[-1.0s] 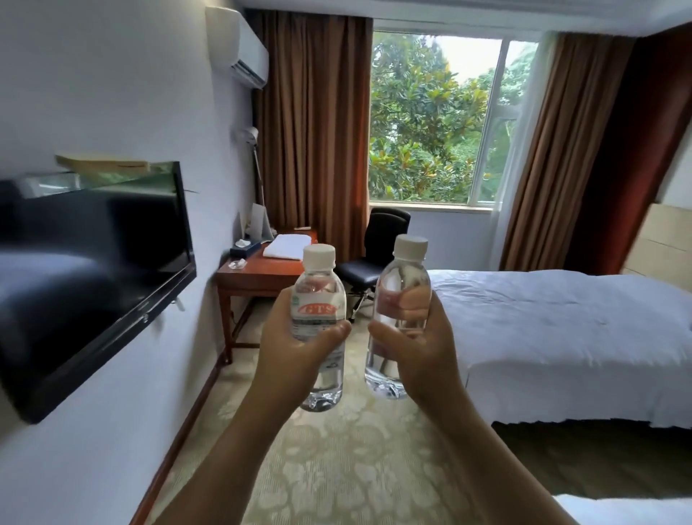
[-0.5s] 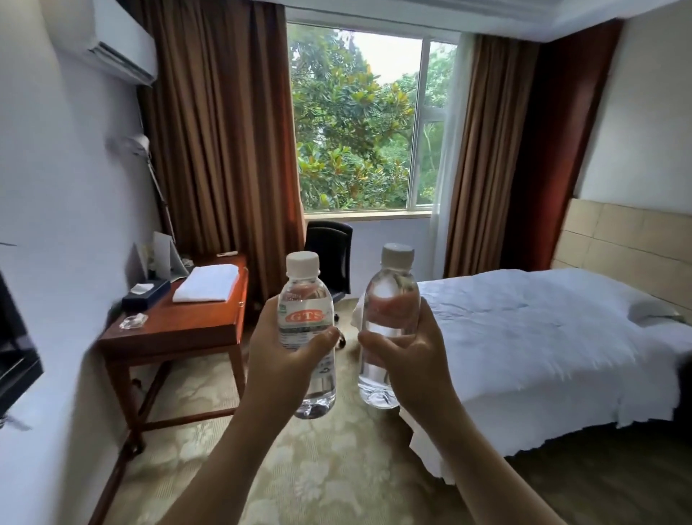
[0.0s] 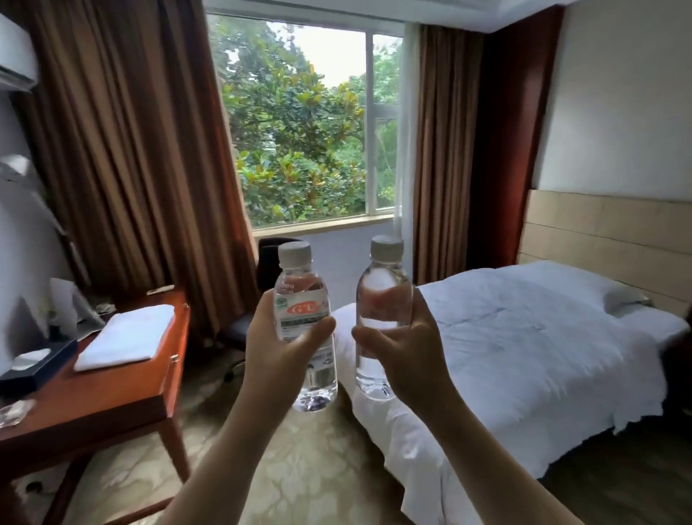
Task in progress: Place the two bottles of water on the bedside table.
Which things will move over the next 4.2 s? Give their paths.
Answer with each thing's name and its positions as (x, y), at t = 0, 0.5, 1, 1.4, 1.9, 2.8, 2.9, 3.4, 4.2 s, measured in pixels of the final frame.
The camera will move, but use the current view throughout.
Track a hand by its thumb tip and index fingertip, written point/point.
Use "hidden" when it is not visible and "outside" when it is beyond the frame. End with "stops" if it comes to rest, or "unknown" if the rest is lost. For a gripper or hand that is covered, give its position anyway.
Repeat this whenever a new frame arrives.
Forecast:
clear water bottle with white cap: (305, 327) (492, 259) (621, 268) (678, 245) outside outside outside outside outside
clear water bottle with white cap: (383, 318) (550, 277) (675, 288) outside outside outside outside outside outside
left hand: (342, 314)/(317, 288) (513, 259)/(504, 236) (646, 271)/(640, 246) outside outside outside outside outside outside
right hand: (353, 324)/(378, 300) (521, 276)/(548, 264) (645, 278)/(680, 274) outside outside outside outside outside outside

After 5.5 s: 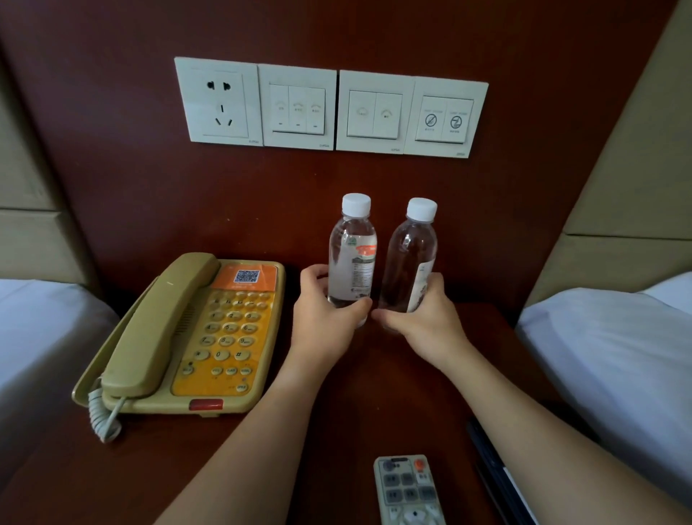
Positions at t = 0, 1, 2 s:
clear water bottle with white cap: (351, 262) (359, 255) (363, 252)
left hand: (371, 301)/(333, 266) (380, 303)/(336, 263) (371, 302)/(350, 265)

